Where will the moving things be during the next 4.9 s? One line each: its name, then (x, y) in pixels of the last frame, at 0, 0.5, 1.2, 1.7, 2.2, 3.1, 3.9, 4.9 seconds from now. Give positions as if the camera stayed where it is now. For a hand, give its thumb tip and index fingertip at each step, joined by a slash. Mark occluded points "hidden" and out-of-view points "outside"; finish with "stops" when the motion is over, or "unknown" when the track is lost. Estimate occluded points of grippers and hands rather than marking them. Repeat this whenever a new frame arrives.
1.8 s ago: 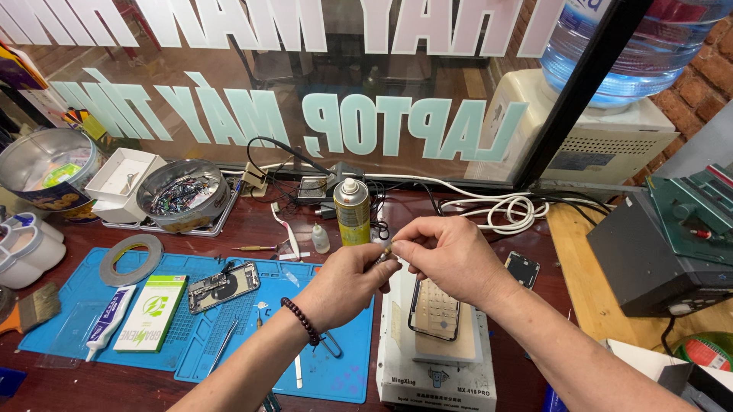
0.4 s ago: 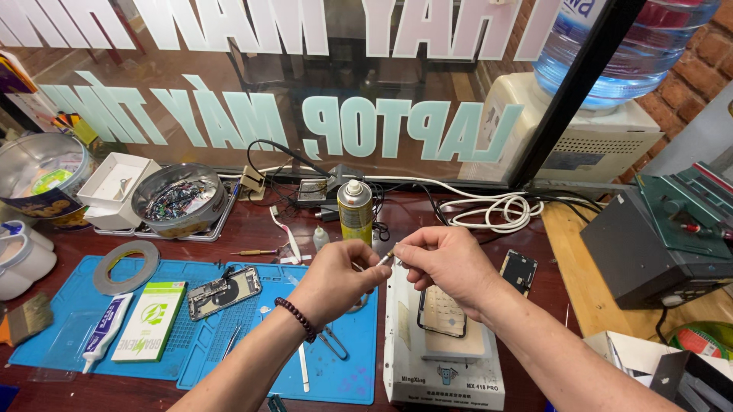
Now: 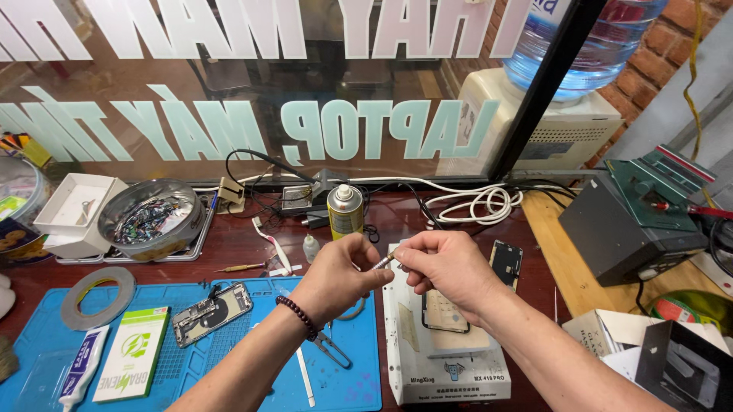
metal craft knife handle: (379, 265) (386, 263) (371, 310) (363, 242) (346, 294) (353, 283) (373, 258) (375, 267)
small blade with brass collet: (392, 256) (395, 258) (379, 265) (391, 236) (374, 241) (382, 240) (384, 251) (384, 264)
left hand: (391, 271)/(377, 267) (392, 272)/(382, 277) (382, 277)/(379, 286) (340, 239)/(347, 240) (366, 253)/(372, 255) (369, 253)/(379, 248) (374, 264)/(376, 261) (378, 273)/(370, 270)
right hand: (398, 251)/(396, 259) (402, 252)/(400, 261) (414, 256)/(407, 254) (402, 254)/(398, 240) (379, 244)/(376, 236) (392, 233)/(388, 231) (402, 255)/(391, 255) (389, 256)/(392, 277)

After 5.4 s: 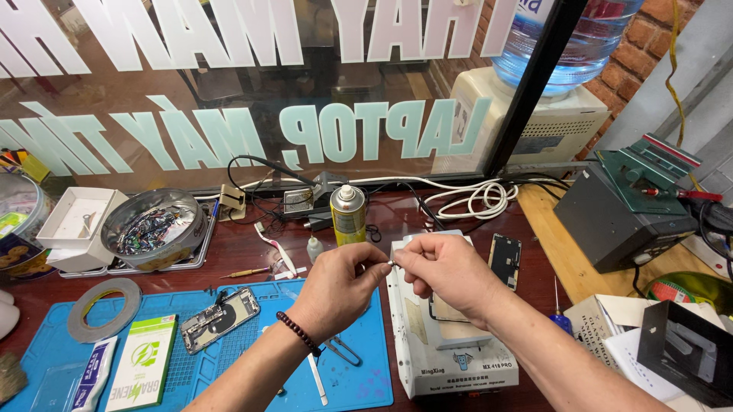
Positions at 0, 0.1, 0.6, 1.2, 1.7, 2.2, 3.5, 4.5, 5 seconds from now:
metal craft knife handle: (387, 264) (388, 264) (385, 267) (382, 271) (385, 267) (385, 268) (347, 287) stops
small blade with brass collet: (393, 263) (395, 263) (391, 266) (394, 263) (394, 263) (395, 263) (379, 244) stops
left hand: (387, 268)/(384, 267) (388, 269)/(384, 268) (386, 264)/(384, 268) (388, 278)/(378, 275) (383, 264)/(383, 275) (383, 269)/(380, 280) (364, 250)/(372, 246) (372, 251)/(378, 244) (373, 251)/(379, 244)
right hand: (397, 254)/(401, 272) (399, 252)/(404, 272) (398, 260)/(396, 271) (400, 261)/(393, 262) (400, 262)/(392, 263) (400, 260)/(393, 260) (393, 240)/(386, 239) (399, 243)/(398, 242) (400, 241)/(394, 241)

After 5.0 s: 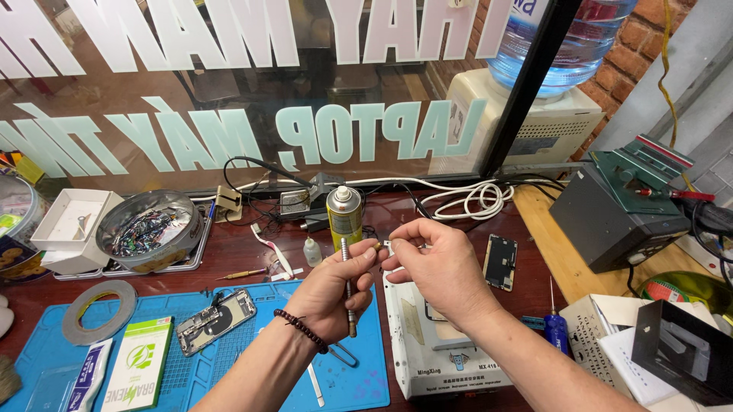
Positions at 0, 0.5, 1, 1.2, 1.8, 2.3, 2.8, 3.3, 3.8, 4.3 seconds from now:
metal craft knife handle: (348, 287) (349, 286) (353, 278) (354, 279) (353, 284) (352, 286) (349, 284) (347, 286) (341, 291) (336, 261)
small blade with brass collet: (380, 246) (382, 245) (385, 239) (385, 238) (379, 246) (383, 251) (385, 256) (383, 262) (382, 270) (370, 262)
left hand: (369, 252)/(375, 245) (372, 251)/(379, 246) (373, 244)/(383, 245) (370, 242)/(379, 247) (369, 245)/(377, 256) (371, 252)/(377, 268) (372, 252)/(376, 268) (372, 257)/(379, 269) (372, 266)/(369, 273) (363, 256)/(365, 268)
right hand: (396, 242)/(390, 242) (395, 241)/(389, 241) (399, 236)/(393, 237) (399, 234)/(394, 235) (395, 237)/(390, 239) (398, 245)/(393, 246) (396, 248)/(395, 248) (393, 254)/(395, 257) (390, 264)/(382, 278) (375, 253)/(379, 277)

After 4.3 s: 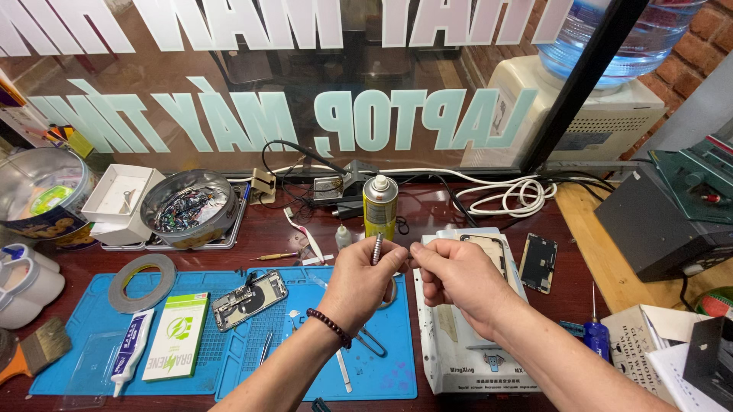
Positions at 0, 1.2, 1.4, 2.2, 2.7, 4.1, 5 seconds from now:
metal craft knife handle: (376, 252) (360, 291) (360, 289) (365, 287) (366, 284) (380, 278) (384, 280)
small blade with brass collet: (410, 255) (397, 255) (397, 257) (404, 248) (402, 254) (420, 254) (423, 246)
left hand: (404, 249)/(405, 261) (390, 252)/(388, 269) (388, 252)/(396, 268) (389, 247)/(394, 257) (389, 251)/(396, 253) (409, 249)/(415, 252) (405, 248)/(415, 248)
right hand: (416, 247)/(418, 271) (405, 260)/(401, 259) (404, 254)/(399, 255) (406, 251)/(400, 251) (398, 264)/(400, 250) (440, 247)/(432, 244) (428, 247)/(421, 245)

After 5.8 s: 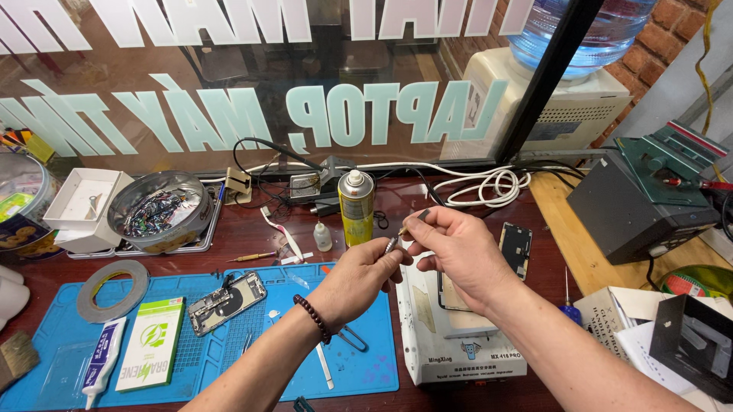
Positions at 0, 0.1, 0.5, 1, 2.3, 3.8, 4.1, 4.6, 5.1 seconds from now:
metal craft knife handle: (389, 248) (391, 248) (392, 254) (392, 264) (400, 252) (393, 297) (419, 293) (484, 300) (513, 277)
small blade with brass collet: (411, 224) (411, 226) (411, 232) (411, 243) (414, 237) (425, 250) (451, 244) (496, 235) (535, 224)
left hand: (400, 253)/(405, 266) (401, 254)/(406, 268) (404, 259)/(408, 273) (397, 265)/(400, 287) (412, 255)/(398, 262) (420, 279)/(414, 280) (447, 267)/(431, 268) (503, 269)/(485, 276) (525, 268)/(507, 273)
right hand: (413, 222)/(406, 232) (411, 223)/(404, 234) (406, 232)/(404, 245) (411, 241)/(410, 253) (417, 231)/(415, 244) (419, 251)/(424, 268) (439, 236)/(433, 244) (492, 243)/(485, 256) (527, 233)/(513, 239)

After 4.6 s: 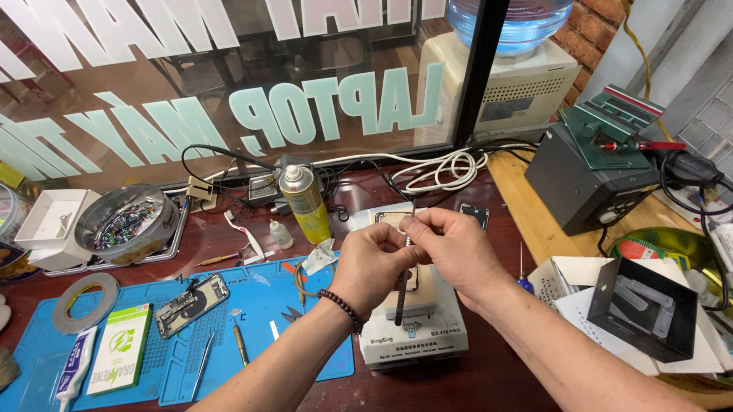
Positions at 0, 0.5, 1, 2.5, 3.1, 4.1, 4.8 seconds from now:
metal craft knife handle: (404, 278) (436, 254) (468, 234) (425, 238) (424, 238) (422, 237) (427, 235)
small blade with brass collet: (412, 214) (452, 200) (461, 220) (410, 228) stops
left hand: (423, 247)/(408, 255) (444, 244)/(433, 251) (425, 242)/(383, 219) (417, 250)/(388, 223) stops
right hand: (406, 222)/(403, 236) (444, 209)/(435, 217) (460, 240)/(456, 230) (435, 243)/(429, 234) stops

